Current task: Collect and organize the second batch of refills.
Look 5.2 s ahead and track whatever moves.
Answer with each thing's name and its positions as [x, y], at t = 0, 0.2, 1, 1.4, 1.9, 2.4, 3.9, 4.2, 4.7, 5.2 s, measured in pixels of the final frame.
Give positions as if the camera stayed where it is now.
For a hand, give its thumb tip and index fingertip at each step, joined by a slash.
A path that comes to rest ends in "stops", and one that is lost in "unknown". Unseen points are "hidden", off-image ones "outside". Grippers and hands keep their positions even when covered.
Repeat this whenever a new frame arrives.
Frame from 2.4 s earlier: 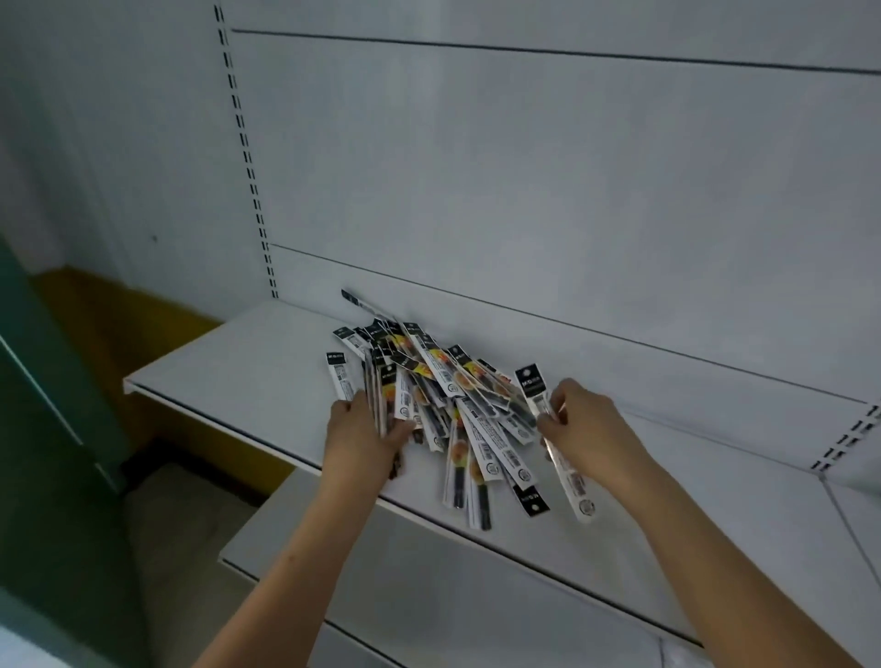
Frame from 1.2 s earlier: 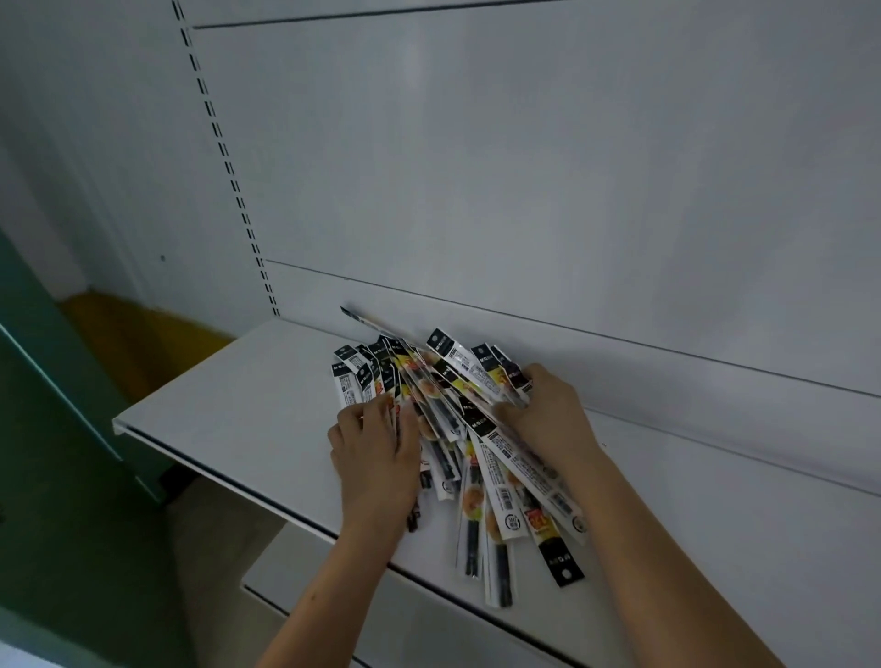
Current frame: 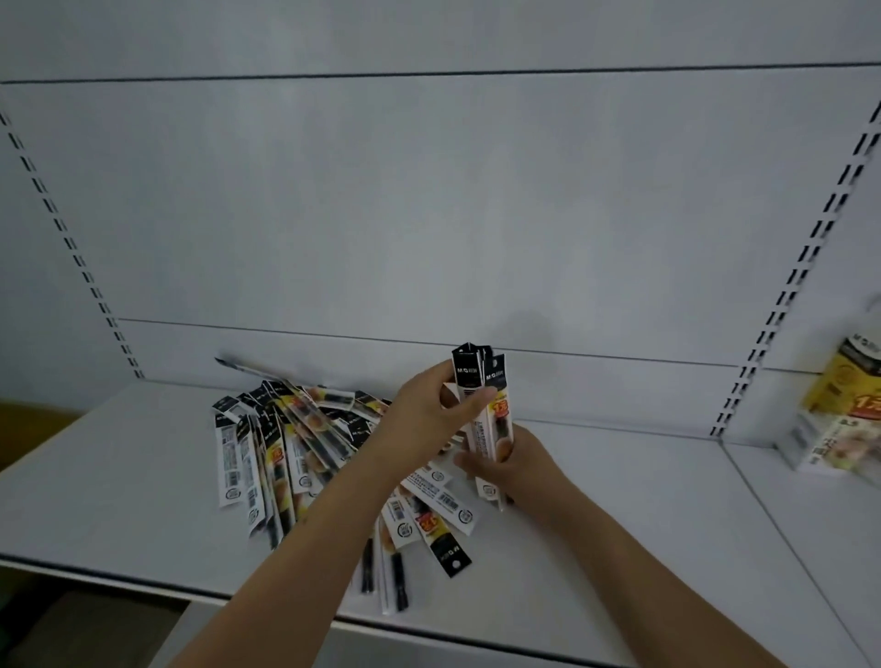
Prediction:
bundle of packaged pen refills: [483, 421] [483, 422] [518, 384] [490, 402] [483, 400] [476, 404] [489, 413] [491, 414] [500, 417] [481, 411]
left hand: [494, 384]/[488, 377] [498, 389]/[492, 373] [466, 365]/[470, 366] [478, 395]/[490, 373] [488, 381]/[488, 374] [482, 381]/[482, 372] [508, 406]/[503, 379] [507, 406]/[508, 399] [521, 446]/[522, 405] [502, 396]/[507, 386]
right hand: [454, 455]/[461, 448] [450, 458]/[470, 460] [504, 402]/[502, 400] [493, 420]/[489, 419] [513, 404]/[509, 414] [496, 420]/[495, 421] [472, 434]/[469, 430] [467, 436]/[479, 436] [469, 448]/[466, 439] [471, 447]/[478, 429]

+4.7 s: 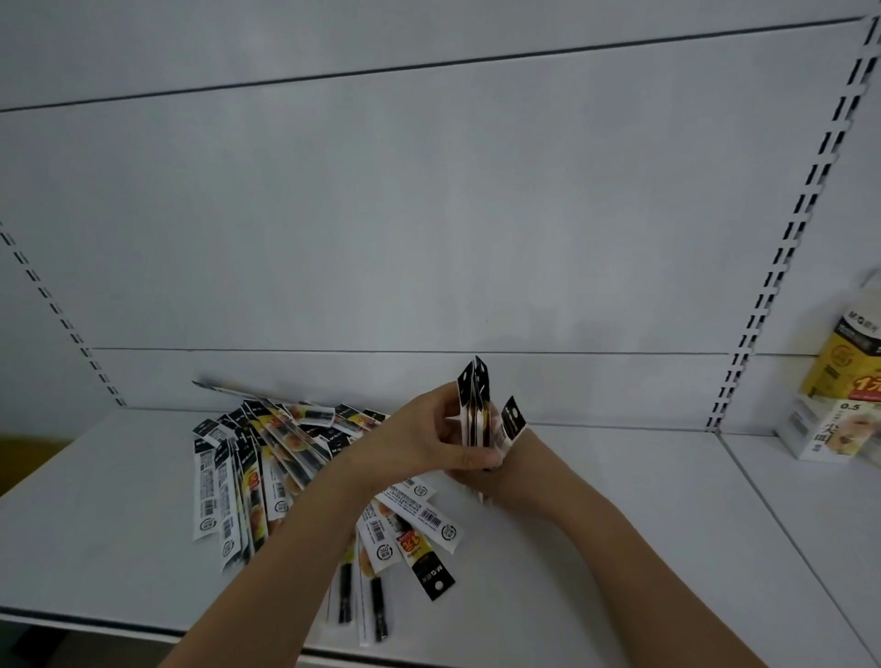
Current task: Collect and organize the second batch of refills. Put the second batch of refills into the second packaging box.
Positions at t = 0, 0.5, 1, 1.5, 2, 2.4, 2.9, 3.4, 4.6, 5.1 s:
bundle of packaged pen refills: [478, 427] [459, 422] [463, 423] [548, 438] outside outside outside outside outside outside
left hand: [498, 458]/[498, 414] [478, 405]/[484, 393] [476, 389]/[475, 382] [501, 384]/[514, 374] [716, 526]/[699, 485] outside/[832, 371] outside/[832, 393] outside/[828, 393] outside/[826, 395] outside/[828, 397]
right hand: [449, 461]/[448, 450] [450, 460]/[459, 439] [454, 455]/[460, 454] [537, 465]/[541, 454] outside outside outside outside outside outside

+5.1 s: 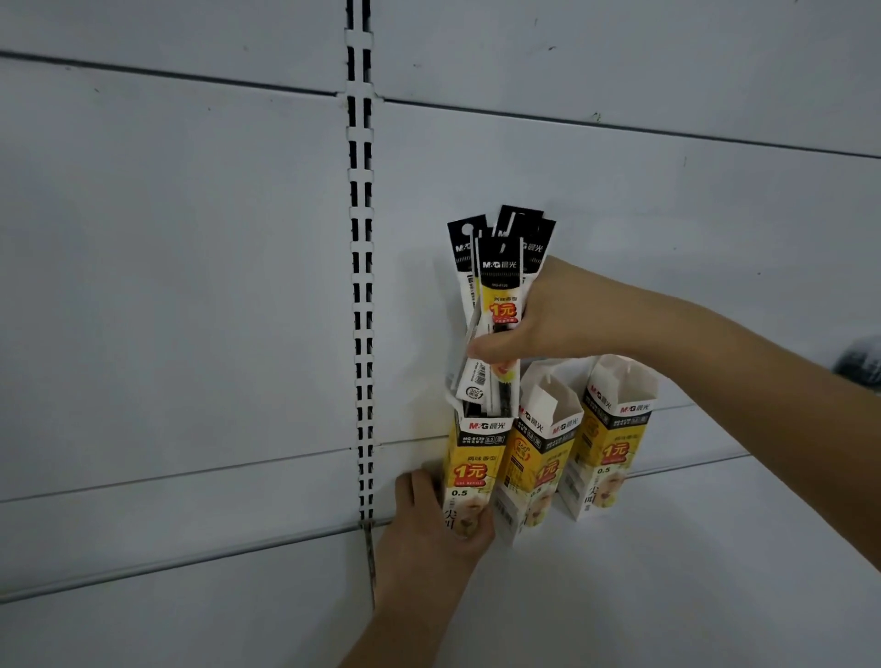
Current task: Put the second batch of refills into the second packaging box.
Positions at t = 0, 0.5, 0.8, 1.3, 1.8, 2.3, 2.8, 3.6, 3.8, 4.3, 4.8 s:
bundle of packaged pen refills: [496, 317] [487, 311] [503, 320] [490, 342] [476, 343] [477, 376] [473, 389] [477, 402] stops
right hand: [465, 344]/[487, 346] [452, 339]/[465, 340] [456, 344]/[457, 347] [450, 370]/[482, 360] [438, 368]/[446, 359] [466, 324]/[464, 295] [476, 365]/[466, 362] [428, 318]/[445, 325] [535, 219]/[551, 249] [518, 293]/[535, 323] [491, 312]/[530, 332]

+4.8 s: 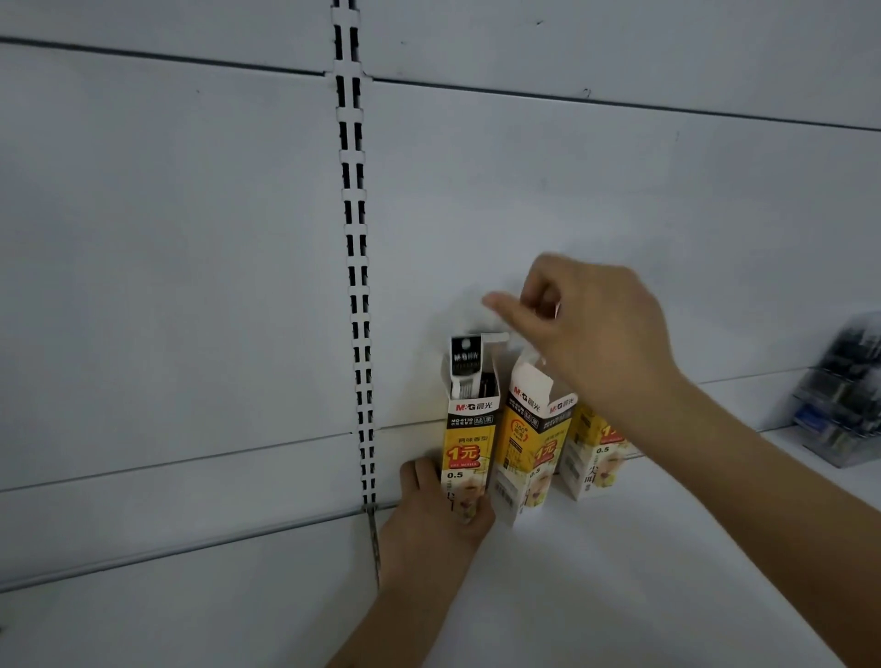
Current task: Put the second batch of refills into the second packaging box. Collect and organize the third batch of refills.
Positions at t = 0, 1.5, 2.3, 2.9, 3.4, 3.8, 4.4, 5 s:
bundle of packaged pen refills: hidden hidden outside outside [30, 653] [100, 608] outside outside
yellow and white refill box: [468, 449] hidden hidden [195, 622] stops
left hand: [489, 489]/[448, 461] outside outside outside outside outside/[8, 660] outside outside
right hand: [485, 291]/[525, 310] outside outside outside [10, 613]/[5, 665] [56, 584]/[41, 592] outside outside

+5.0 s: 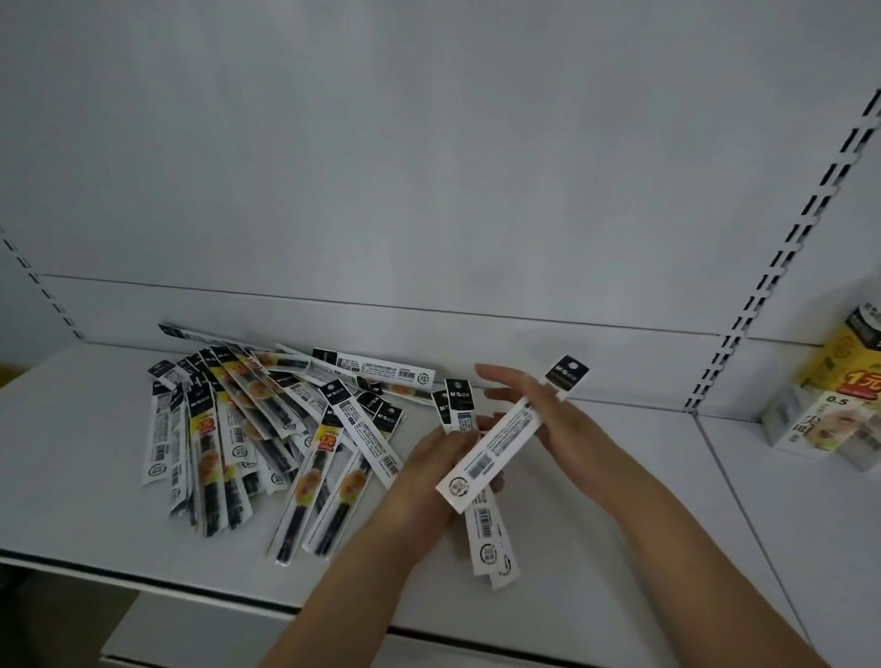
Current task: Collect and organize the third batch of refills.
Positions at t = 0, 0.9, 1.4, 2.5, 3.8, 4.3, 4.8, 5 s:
bundle of packaged pen refills: [478, 475] [443, 385] [453, 401] [464, 402] [439, 411] [549, 403] outside outside
left hand: [485, 435]/[507, 432] [464, 344]/[476, 381] [478, 381]/[475, 403] [353, 460]/[339, 460] [471, 404]/[471, 398] [578, 379]/[560, 378] [808, 393]/[776, 343] outside/[798, 352]
right hand: [520, 371]/[476, 374] [522, 388]/[519, 394] [444, 454]/[461, 465] [437, 457]/[451, 454] [429, 460]/[451, 463] [521, 449]/[539, 430] outside outside

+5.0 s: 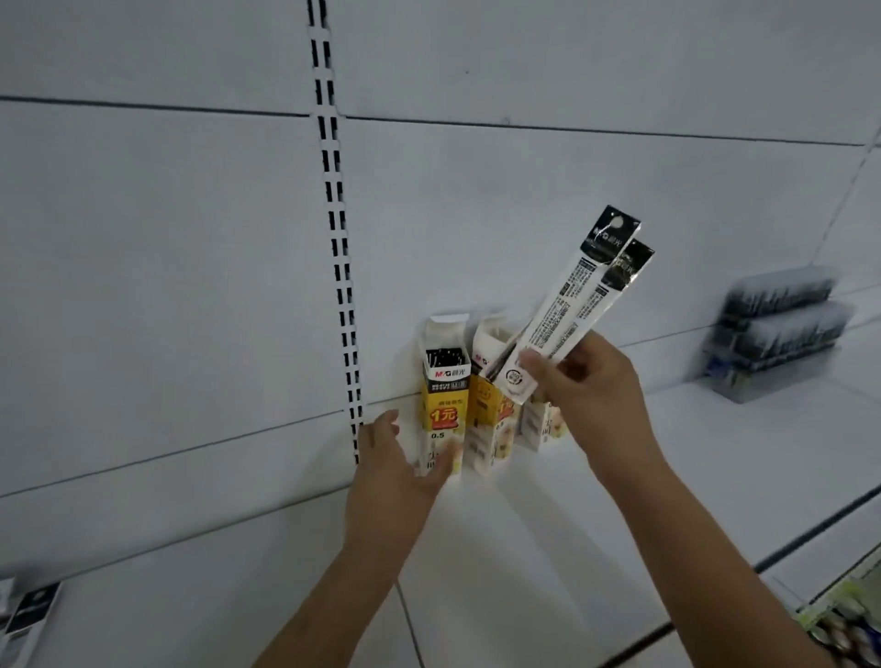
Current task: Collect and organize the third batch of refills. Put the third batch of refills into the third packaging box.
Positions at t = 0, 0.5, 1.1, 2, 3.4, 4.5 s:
bundle of packaged pen refills: [571, 306] [571, 262] [516, 342] [494, 385] [436, 409] [428, 424]
yellow and white refill box: [445, 410] [441, 410] [374, 459] [363, 465] [362, 458] [371, 460]
left hand: [453, 441]/[397, 406] [469, 424]/[435, 376] [367, 477]/[372, 427] [363, 476]/[364, 428] [377, 478]/[368, 419] [382, 487]/[377, 422]
right hand: [524, 354]/[527, 342] [513, 304]/[515, 314] [455, 384]/[456, 372] [439, 408]/[432, 405] [427, 407]/[430, 425] [435, 419]/[421, 420]

